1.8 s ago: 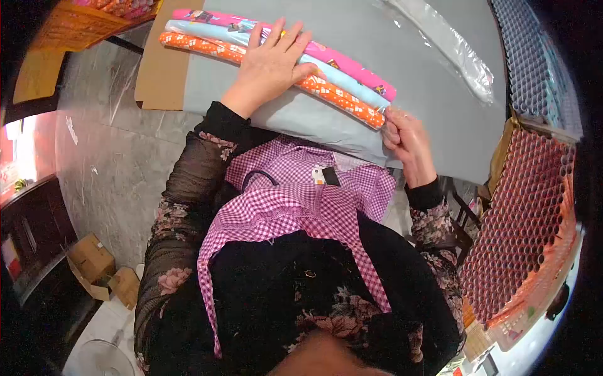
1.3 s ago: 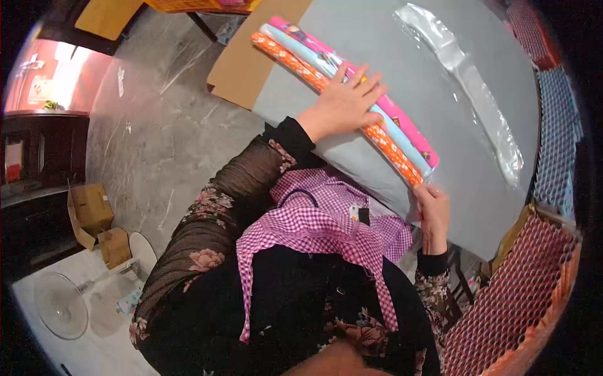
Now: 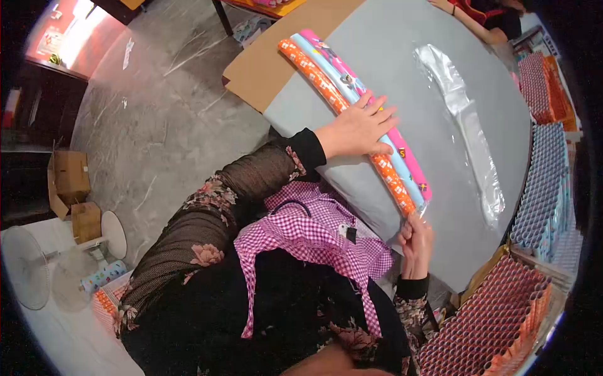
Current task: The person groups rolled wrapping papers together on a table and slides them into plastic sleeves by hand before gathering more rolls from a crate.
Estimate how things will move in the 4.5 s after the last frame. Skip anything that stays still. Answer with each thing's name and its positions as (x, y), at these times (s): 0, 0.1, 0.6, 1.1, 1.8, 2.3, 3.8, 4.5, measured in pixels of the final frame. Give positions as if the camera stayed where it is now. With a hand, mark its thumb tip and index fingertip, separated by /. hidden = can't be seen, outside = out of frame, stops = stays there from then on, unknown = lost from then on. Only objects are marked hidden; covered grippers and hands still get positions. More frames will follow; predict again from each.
left hand: (390, 152)/(394, 118) (389, 153)/(392, 119) (390, 150)/(394, 118) (388, 147)/(393, 117) (390, 148)/(394, 118) (401, 159)/(409, 132) (376, 116)/(383, 97) (380, 121)/(384, 98)
right hand: (413, 210)/(412, 219) (413, 210)/(413, 218) (417, 205)/(419, 215) (412, 208)/(412, 216) (417, 203)/(417, 214) (411, 195)/(409, 199) (429, 216)/(421, 212) (422, 207)/(415, 201)

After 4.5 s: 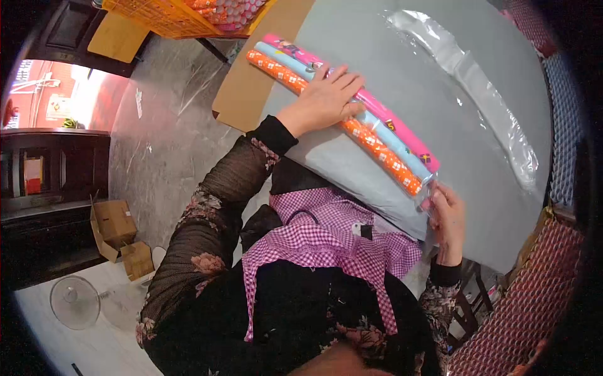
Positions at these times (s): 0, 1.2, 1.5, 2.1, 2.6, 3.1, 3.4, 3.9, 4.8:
three wrapping paper rolls in a clear plastic sleeve: (351, 107) (347, 105) (344, 104) (340, 102) (338, 101) (339, 100) (347, 101) (345, 99) (345, 94)
right hand: (435, 190)/(429, 184) (429, 178)/(427, 185) (425, 182)/(424, 188) (430, 172)/(430, 182) (433, 170)/(432, 177) (432, 170)/(432, 178) (433, 165)/(433, 176) (437, 159)/(434, 166) (449, 152)/(446, 161)

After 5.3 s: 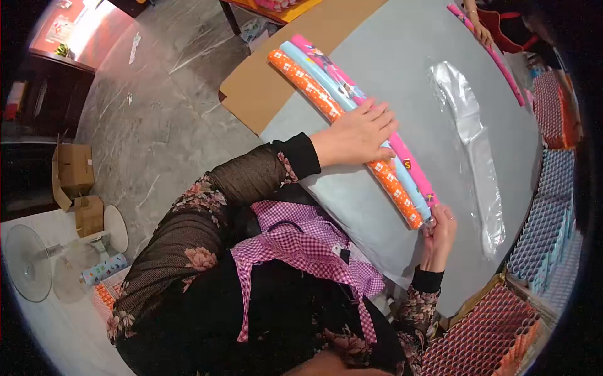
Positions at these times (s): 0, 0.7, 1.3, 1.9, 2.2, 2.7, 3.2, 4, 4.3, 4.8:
three wrapping paper rolls in a clear plastic sleeve: (366, 123) (368, 123) (364, 120) (364, 118) (363, 121) (373, 135) (377, 145) (371, 133) (371, 130) (374, 156)
left hand: (390, 154)/(392, 122) (390, 153)/(391, 122) (391, 157)/(392, 120) (390, 156)/(392, 122) (389, 160)/(392, 124) (392, 153)/(398, 122) (387, 149)/(398, 121) (391, 159)/(399, 126) (408, 202)/(422, 171) (392, 204)/(407, 172)
right hand: (438, 203)/(435, 212) (430, 215)/(426, 219) (430, 211)/(429, 223) (418, 224)/(417, 228) (420, 225)/(419, 231) (424, 220)/(420, 229) (448, 244)/(443, 241) (416, 226)/(443, 198) (424, 228)/(434, 217) (392, 265)/(387, 269)

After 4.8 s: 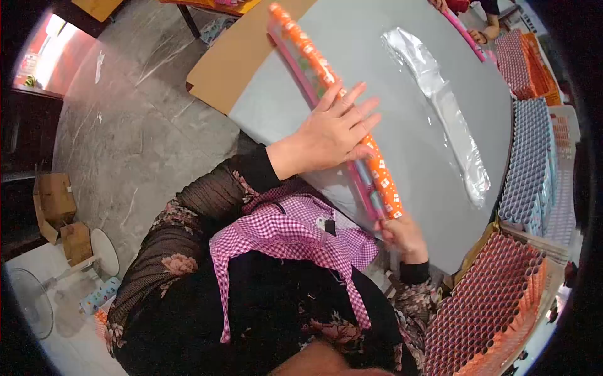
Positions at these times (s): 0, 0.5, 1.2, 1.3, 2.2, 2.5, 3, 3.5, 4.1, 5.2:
three wrapping paper rolls in a clear plastic sleeve: (341, 115) (339, 119) (343, 118) (345, 120) (345, 136) (346, 139) (349, 129) (337, 118) (337, 112) (353, 125)
left hand: (367, 153)/(375, 118) (361, 194)/(369, 161) (353, 189)/(372, 157) (355, 188)/(372, 157) (337, 65)/(339, 56) (348, 96)/(359, 78) (372, 193)/(375, 172) (353, 171)/(365, 145) (351, 133)/(364, 104) (353, 124)/(367, 100)
right hand: (382, 222)/(378, 227) (361, 226)/(363, 235) (360, 219)/(351, 230) (362, 219)/(352, 230) (358, 219)/(348, 233) (358, 217)/(347, 232) (351, 225)/(344, 233) (388, 214)/(390, 212) (394, 207)/(399, 206) (340, 165)/(365, 141)

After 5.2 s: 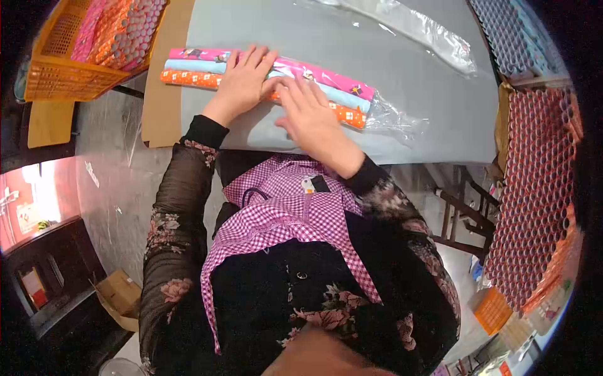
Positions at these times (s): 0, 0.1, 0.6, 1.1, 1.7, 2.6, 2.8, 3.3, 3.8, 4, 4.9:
three wrapping paper rolls in a clear plastic sleeve: (269, 80) (268, 80) (257, 76) (259, 96) (213, 87) (191, 18) (191, 13) (195, 2) stops
left hand: (275, 79)/(272, 51) (276, 79)/(272, 51) (281, 79)/(271, 50) (237, 127)/(225, 91) (213, 129)/(185, 113) (202, 26)/(174, 34) (203, 16)/(175, 26) (207, 4)/(181, 13) outside/(182, 9) outside outside
right hand: (280, 121)/(281, 86) (273, 110)/(276, 74) (337, 111)/(356, 74) (357, 85)/(357, 52) (312, 75)/(306, 45) (340, 83)/(337, 59) stops

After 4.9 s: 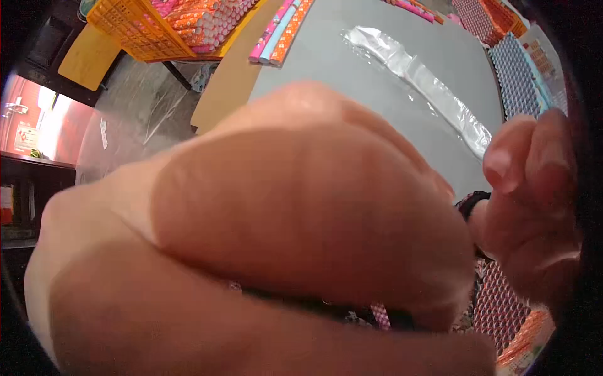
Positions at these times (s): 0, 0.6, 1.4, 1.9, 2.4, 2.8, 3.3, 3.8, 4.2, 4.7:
right hand: (552, 217)/(540, 96) (547, 219)/(537, 111) (568, 172)/(539, 64) (494, 80)/(449, 27) (366, 101)/(359, 95) (356, 110)/(351, 105) stops

